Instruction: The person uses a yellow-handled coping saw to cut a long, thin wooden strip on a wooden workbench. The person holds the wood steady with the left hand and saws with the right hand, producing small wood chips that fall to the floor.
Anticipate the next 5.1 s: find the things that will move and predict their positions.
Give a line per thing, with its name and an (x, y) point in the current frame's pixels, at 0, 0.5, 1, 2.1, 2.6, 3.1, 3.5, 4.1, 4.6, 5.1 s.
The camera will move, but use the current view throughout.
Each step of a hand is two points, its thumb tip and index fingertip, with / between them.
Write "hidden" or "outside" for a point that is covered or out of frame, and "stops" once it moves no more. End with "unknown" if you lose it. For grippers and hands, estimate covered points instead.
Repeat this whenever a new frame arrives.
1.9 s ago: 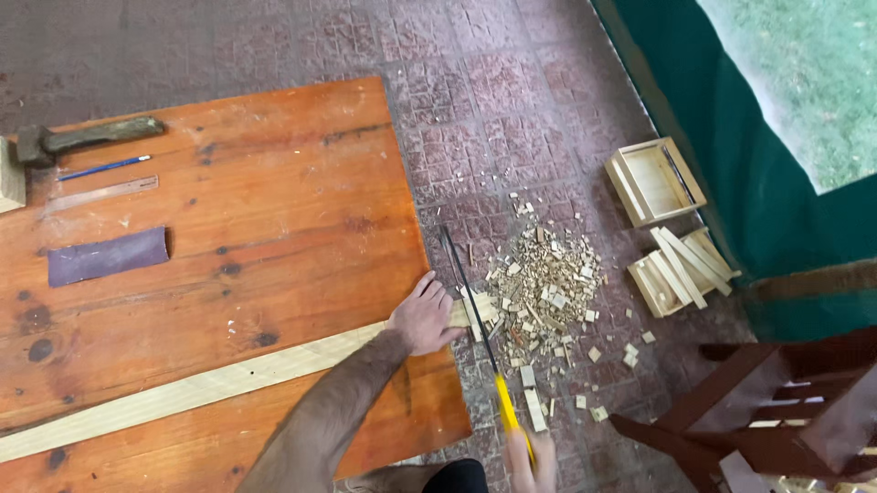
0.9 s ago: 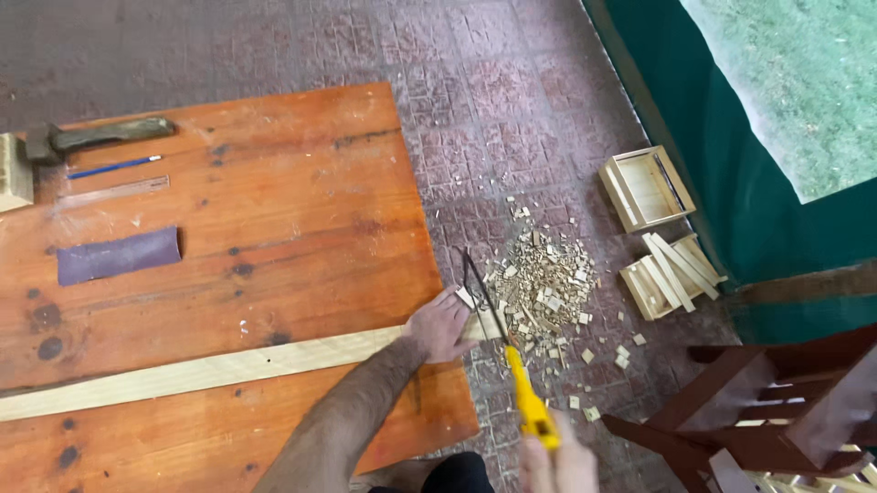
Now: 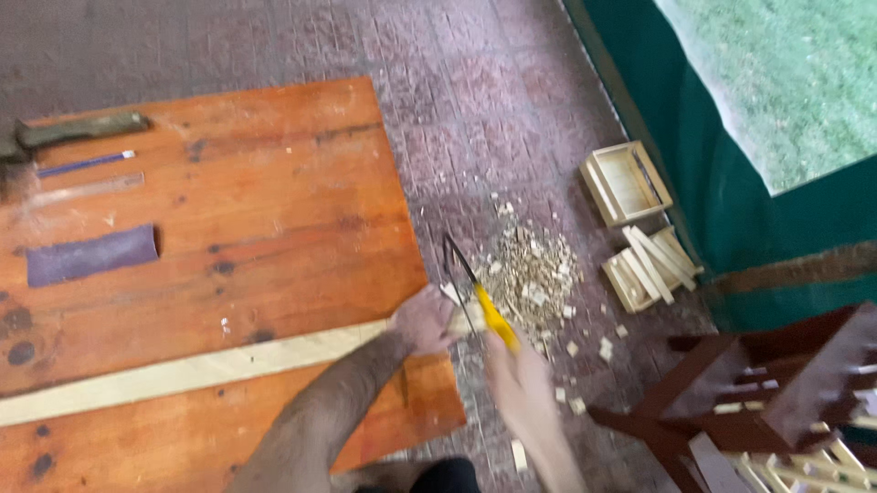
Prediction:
yellow-handled coping saw: (482, 294) (477, 302) (481, 295) (493, 331) (493, 348) (490, 344) (488, 349) (492, 342) (487, 345) (487, 348)
right hand: (492, 340)/(480, 333) (480, 333)/(469, 336) (488, 327)/(479, 331) (504, 369)/(491, 386) (507, 406)/(507, 405) (502, 401)/(500, 406) (500, 403)/(495, 416) (505, 395)/(501, 399) (495, 395)/(491, 407) (493, 398)/(493, 413)

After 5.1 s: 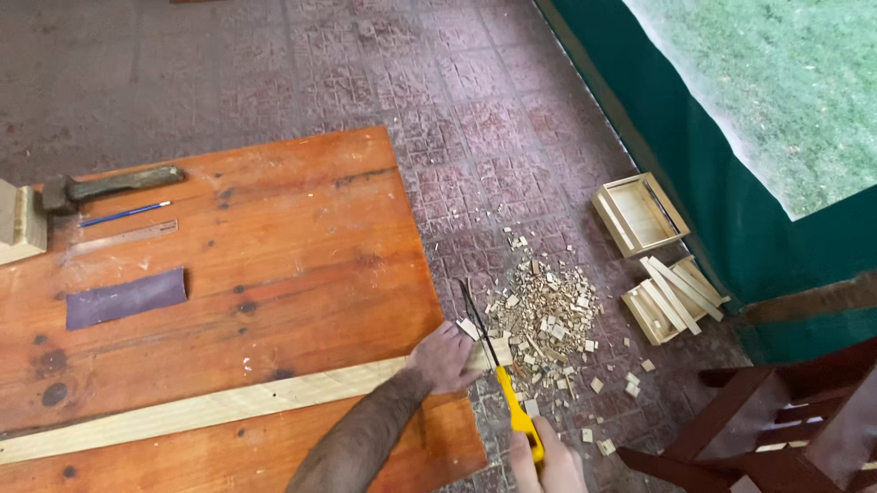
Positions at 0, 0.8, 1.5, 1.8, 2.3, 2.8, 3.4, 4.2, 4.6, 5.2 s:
yellow-handled coping saw: (502, 374) (493, 334) (502, 366) (494, 331) (497, 351) (506, 342) (498, 359) (493, 316) (487, 311) (502, 341)
right hand: (510, 426)/(510, 442) (503, 381)/(489, 389) (507, 418)/(505, 432) (503, 376)/(491, 379) (512, 389)/(498, 399) (516, 387)/(503, 386) (503, 407)/(497, 424) (499, 346)/(486, 364) (495, 353)/(484, 357) (515, 390)/(501, 397)

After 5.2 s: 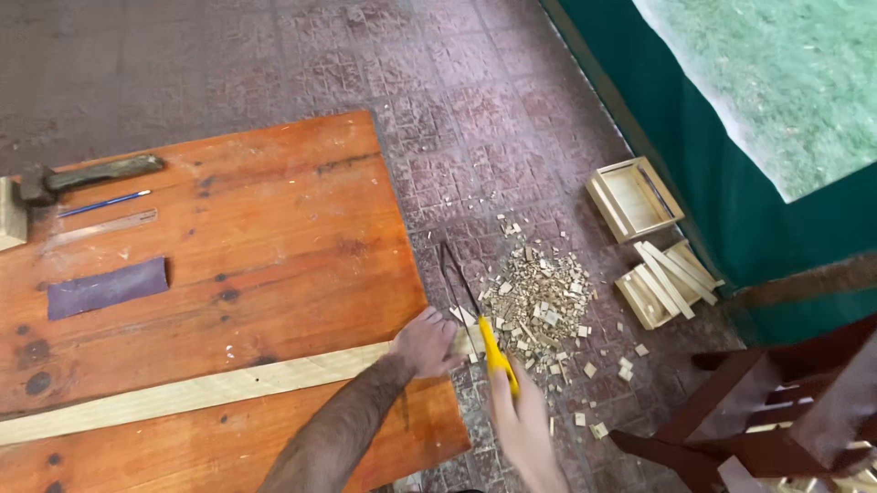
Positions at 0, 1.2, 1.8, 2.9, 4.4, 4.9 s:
yellow-handled coping saw: (484, 323) (507, 381) (497, 330) (462, 287) (463, 292) (458, 284)
right hand: (496, 372)/(483, 380) (531, 440)/(525, 437) (515, 388)/(520, 376) (465, 326)/(451, 342) (468, 327)/(463, 336) (457, 309)/(451, 326)

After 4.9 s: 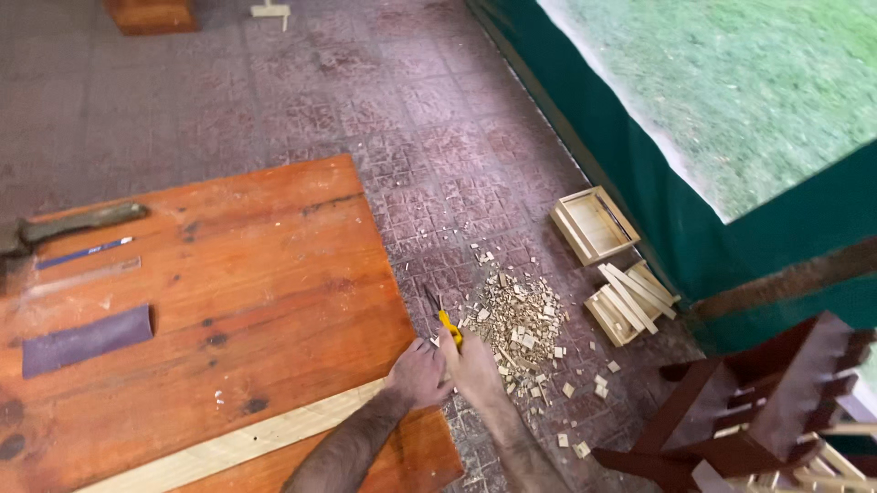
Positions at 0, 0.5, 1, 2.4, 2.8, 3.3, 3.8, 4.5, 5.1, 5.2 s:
yellow-handled coping saw: (444, 318) (488, 344) (527, 363) (487, 389) (486, 387) (498, 409) (487, 382) (526, 394) (583, 405) (584, 408)
long thin wooden strip: (241, 445) (242, 443) (242, 442) (243, 446) (246, 445) (245, 442) (241, 441) (247, 455) (252, 472) (253, 472)
left hand: (456, 383)/(444, 360) (461, 380)/(435, 367) (461, 382)/(437, 360) (450, 392)/(435, 361) (452, 391)/(436, 366) (456, 392)/(435, 367) (451, 393)/(431, 369) (468, 390)/(436, 367) (436, 384)/(448, 371) (431, 392)/(445, 374)
right hand: (445, 341)/(439, 358) (508, 387)/(506, 421) (550, 424)/(545, 455) (503, 443)/(497, 466) (502, 438)/(501, 470) (516, 455)/outside (502, 429)/(501, 467) (554, 463)/outside (601, 474)/outside (603, 477)/outside

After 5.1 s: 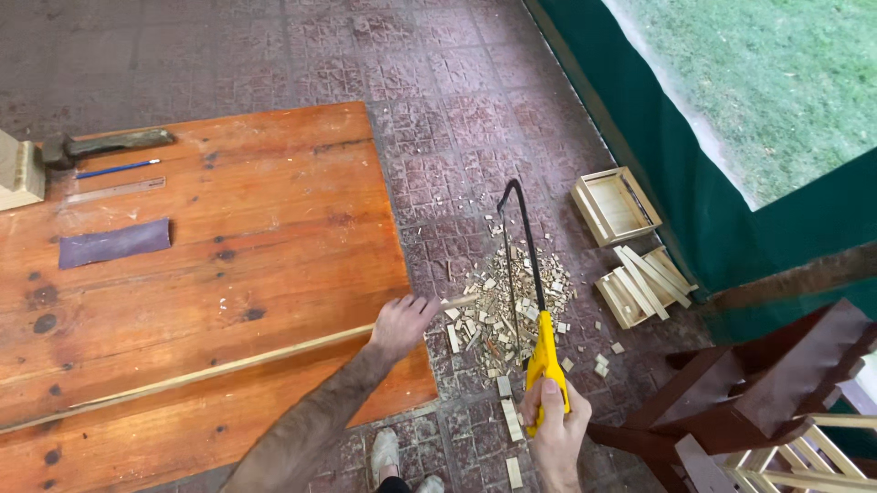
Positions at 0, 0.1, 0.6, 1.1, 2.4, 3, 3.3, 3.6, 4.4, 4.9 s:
yellow-handled coping saw: (544, 319) (544, 321) (523, 321) (490, 316) (478, 325) (480, 324) (474, 328) (478, 327) (466, 340) (467, 352)
left hand: (423, 313)/(434, 302) (418, 322)/(432, 307) (419, 323)/(429, 313) (422, 333)/(432, 318) (415, 343)/(400, 309) (407, 336)/(400, 314) (409, 336)/(401, 315) (406, 337)/(399, 315) (413, 341)/(402, 316) (414, 339)/(403, 316)
right hand: (551, 379)/(538, 412) (552, 381)/(539, 418) (536, 378)/(527, 415) (499, 370)/(495, 406) (493, 372)/(490, 400) (490, 369)/(485, 396) (488, 377)/(484, 409) (488, 372)/(483, 401) (479, 391)/(477, 417) (476, 406)/(474, 434)

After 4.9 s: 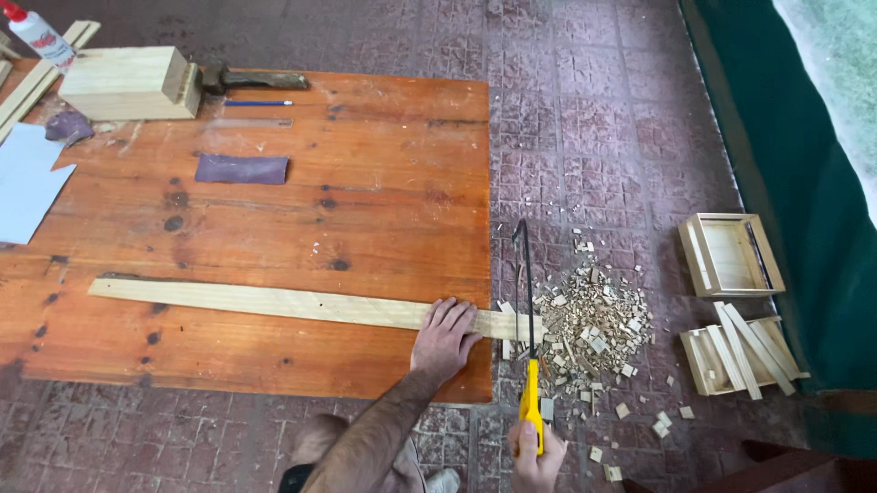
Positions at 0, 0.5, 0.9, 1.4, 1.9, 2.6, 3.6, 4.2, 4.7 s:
yellow-handled coping saw: (533, 364) (536, 350) (532, 304) (531, 300) (534, 298) (537, 290) (521, 277) (539, 288) (535, 291)
left hand: (480, 334)/(475, 308) (503, 343)/(499, 315) stops
right hand: (530, 424)/(519, 450) (535, 412)/(533, 421) (533, 351)/(525, 357) (534, 347)/(527, 364) (532, 332)/(524, 351) (549, 325)/(558, 312) (516, 308)/(522, 295) (547, 312)/(550, 305) (535, 318)/(545, 307)

